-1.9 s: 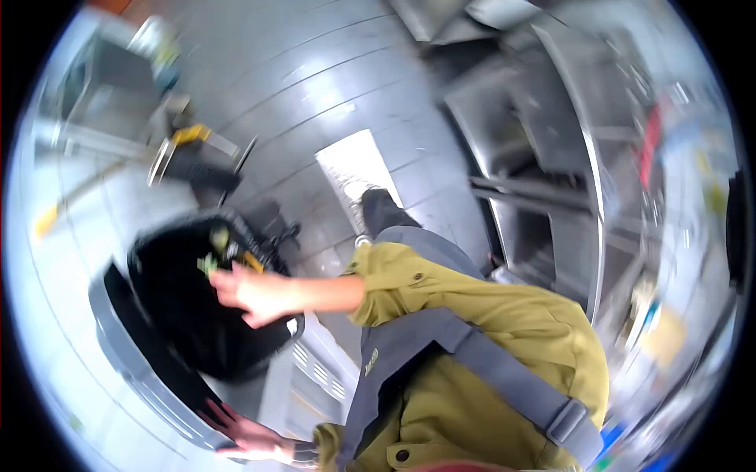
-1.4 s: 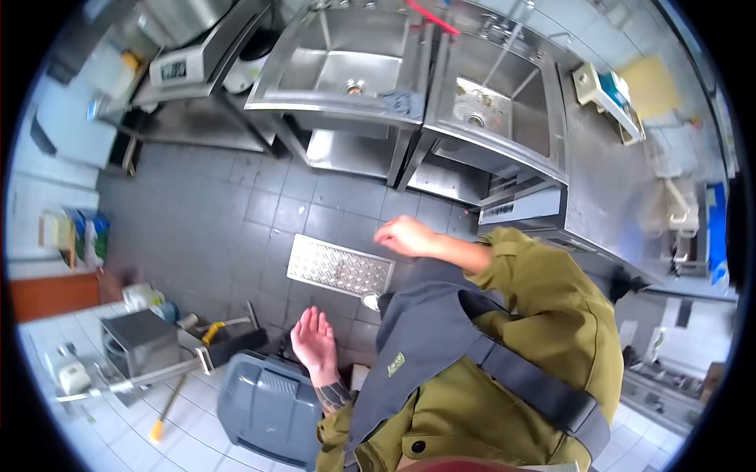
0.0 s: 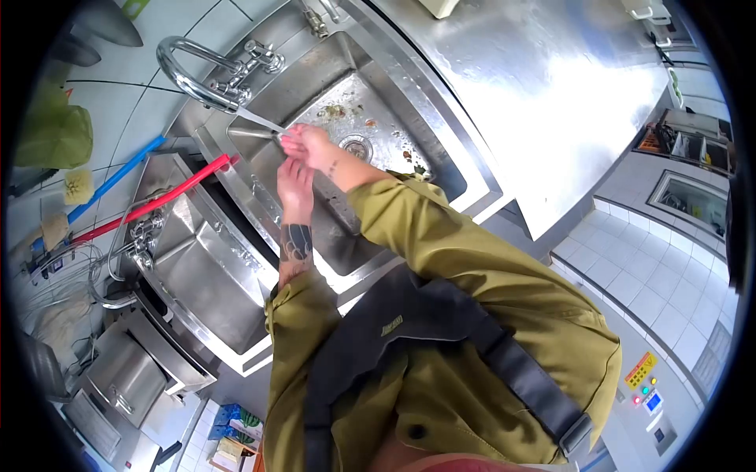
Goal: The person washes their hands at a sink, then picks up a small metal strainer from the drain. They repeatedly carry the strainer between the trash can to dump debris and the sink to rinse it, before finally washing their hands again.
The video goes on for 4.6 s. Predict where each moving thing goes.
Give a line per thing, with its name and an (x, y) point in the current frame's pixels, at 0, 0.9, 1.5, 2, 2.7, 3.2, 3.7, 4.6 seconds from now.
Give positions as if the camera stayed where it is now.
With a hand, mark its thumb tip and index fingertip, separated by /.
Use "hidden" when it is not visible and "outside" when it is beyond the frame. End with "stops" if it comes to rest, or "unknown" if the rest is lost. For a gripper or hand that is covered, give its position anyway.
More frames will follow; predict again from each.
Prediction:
left hand: (283, 163)/(293, 154) (283, 158)/(292, 155) (360, 261)/(350, 235) (389, 190)/(386, 184) (352, 188)/(356, 192) (314, 172)/(322, 170) (330, 187)/(338, 186) (300, 168)/(303, 162)
right hand: (300, 125)/(291, 130) (378, 99)/(381, 71) (332, 204)/(332, 188) (532, 203)/(537, 189) (525, 203)/(528, 203) (302, 152)/(297, 128) (548, 206)/(560, 208) (363, 102)/(359, 93)

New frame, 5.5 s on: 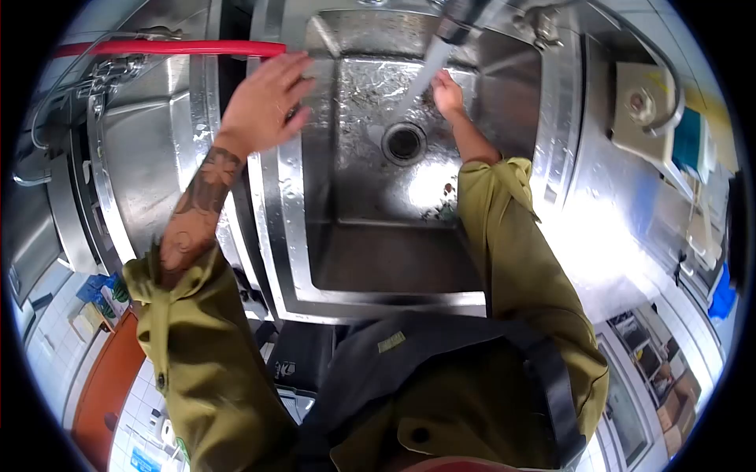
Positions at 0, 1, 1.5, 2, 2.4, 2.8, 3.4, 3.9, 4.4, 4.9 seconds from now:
right hand: (430, 76)/(429, 68) (445, 130)/(447, 120) (453, 163)/(464, 153) (410, 139)/(403, 136) (424, 99)/(422, 89) (414, 123)/(410, 108) (462, 124)/(456, 105) (518, 107)/(511, 92) (465, 91)/(448, 77) (427, 94)/(409, 75)

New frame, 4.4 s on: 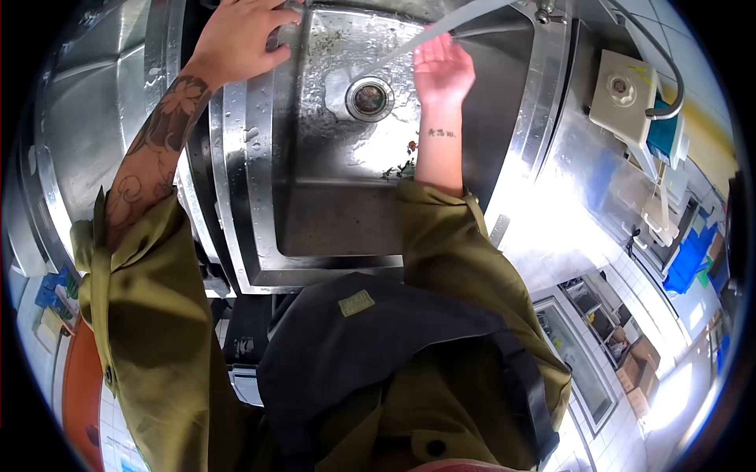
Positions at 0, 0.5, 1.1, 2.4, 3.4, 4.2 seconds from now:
left hand: (283, 51)/(295, 17) (281, 42)/(289, 21) (276, 43)/(289, 20) outside (278, 19)/outside (232, 7)/outside
right hand: (455, 48)/(437, 33) (416, 46)/(399, 24) (410, 57)/(392, 32) outside (316, 104)/(308, 106) (290, 10)/(304, 12)

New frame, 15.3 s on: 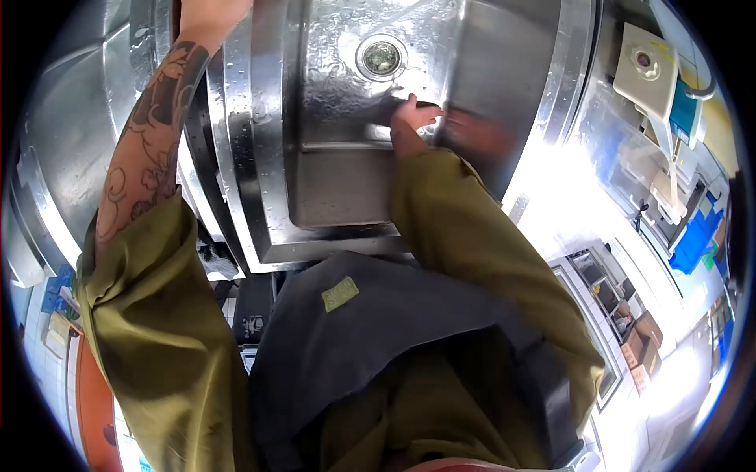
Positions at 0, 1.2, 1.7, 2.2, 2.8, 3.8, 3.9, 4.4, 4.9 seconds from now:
right hand: (410, 93)/(440, 108) (391, 29)/(378, 22) unknown

